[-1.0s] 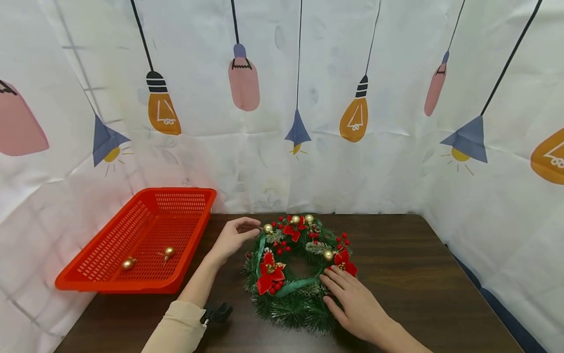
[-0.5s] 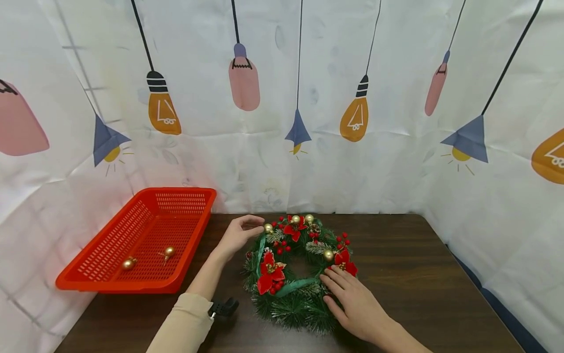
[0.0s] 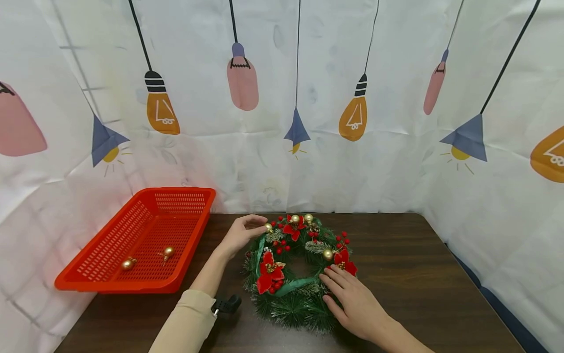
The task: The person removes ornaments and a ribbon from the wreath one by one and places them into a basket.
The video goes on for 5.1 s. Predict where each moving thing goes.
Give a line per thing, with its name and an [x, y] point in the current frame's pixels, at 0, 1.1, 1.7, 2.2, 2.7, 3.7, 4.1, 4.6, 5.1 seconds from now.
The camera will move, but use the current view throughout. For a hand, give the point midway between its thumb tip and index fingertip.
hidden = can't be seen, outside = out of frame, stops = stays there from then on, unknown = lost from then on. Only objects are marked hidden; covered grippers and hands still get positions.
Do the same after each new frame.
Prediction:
small gold ball ornament: [268, 227] [267, 228] [270, 228] [274, 230] [279, 231] [285, 229] [284, 228] [278, 226] [268, 223]
left hand: [258, 227] [260, 229] [262, 230] [266, 231] [272, 232] [278, 231] [278, 230] [272, 228] [261, 226]

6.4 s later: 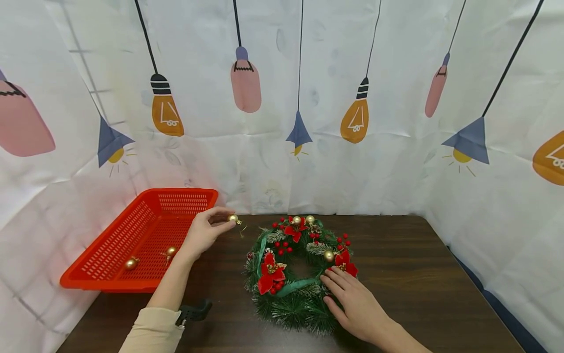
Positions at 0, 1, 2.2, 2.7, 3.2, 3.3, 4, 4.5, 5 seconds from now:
green Christmas wreath with red flowers: [300, 274] [300, 274] [300, 274] [300, 274] [300, 274] [300, 274] [298, 277] [294, 288] [294, 287]
small gold ball ornament: [234, 219] [199, 220] [159, 230] [177, 263] stops
left hand: [224, 219] [189, 219] [148, 229] [145, 230] [151, 229] [153, 228] [173, 227] [199, 228] [220, 233]

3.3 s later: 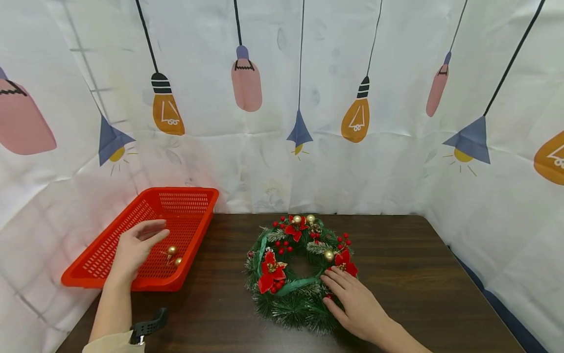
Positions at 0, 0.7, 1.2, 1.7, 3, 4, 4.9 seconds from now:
green Christmas wreath with red flowers: [301, 272] [299, 276] [294, 287] stops
small gold ball ornament: [297, 219] [297, 219] [297, 219] [297, 219] [268, 239] [264, 234] [263, 237]
left hand: [154, 227] [174, 226] [199, 227] [220, 232] [259, 239] [258, 235] [255, 240]
right hand: [314, 292] [316, 296] [323, 304] [329, 286] [326, 282] [326, 282] unknown

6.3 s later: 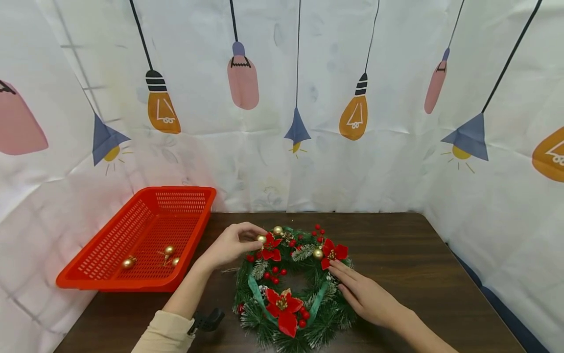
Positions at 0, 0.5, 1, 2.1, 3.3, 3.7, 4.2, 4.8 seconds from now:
small gold ball ornament: [262, 239] [255, 246] [263, 250] [249, 229] [201, 217] [186, 216] [174, 223] [171, 228]
left hand: [255, 242] [249, 250] [256, 254] [241, 231] [190, 218] [173, 217] [162, 222] [158, 228]

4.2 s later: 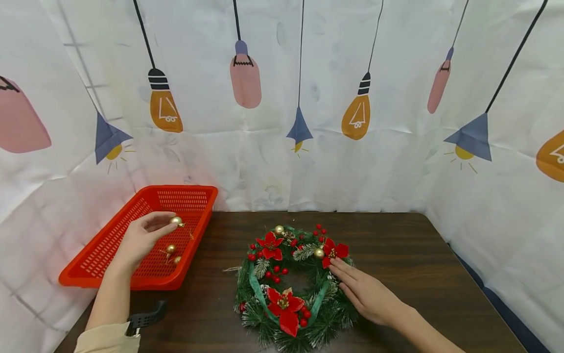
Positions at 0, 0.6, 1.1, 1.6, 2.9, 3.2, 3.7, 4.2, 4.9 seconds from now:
small gold ball ornament: [176, 222] [172, 227] [172, 228] [167, 230] [174, 251] stops
left hand: [164, 221] [160, 227] [159, 228] [154, 229] [189, 224] [208, 225] [235, 227] [251, 228] [268, 227]

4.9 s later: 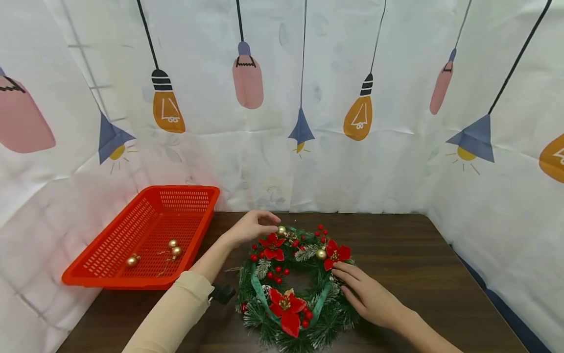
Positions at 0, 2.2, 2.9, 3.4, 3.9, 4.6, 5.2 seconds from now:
small gold ball ornament: [281, 230] [287, 239] [287, 239] [273, 234] [256, 226] [230, 220] [196, 217]
left hand: [270, 228] [281, 243] [280, 241] [266, 236] [248, 228] [220, 222] [185, 219]

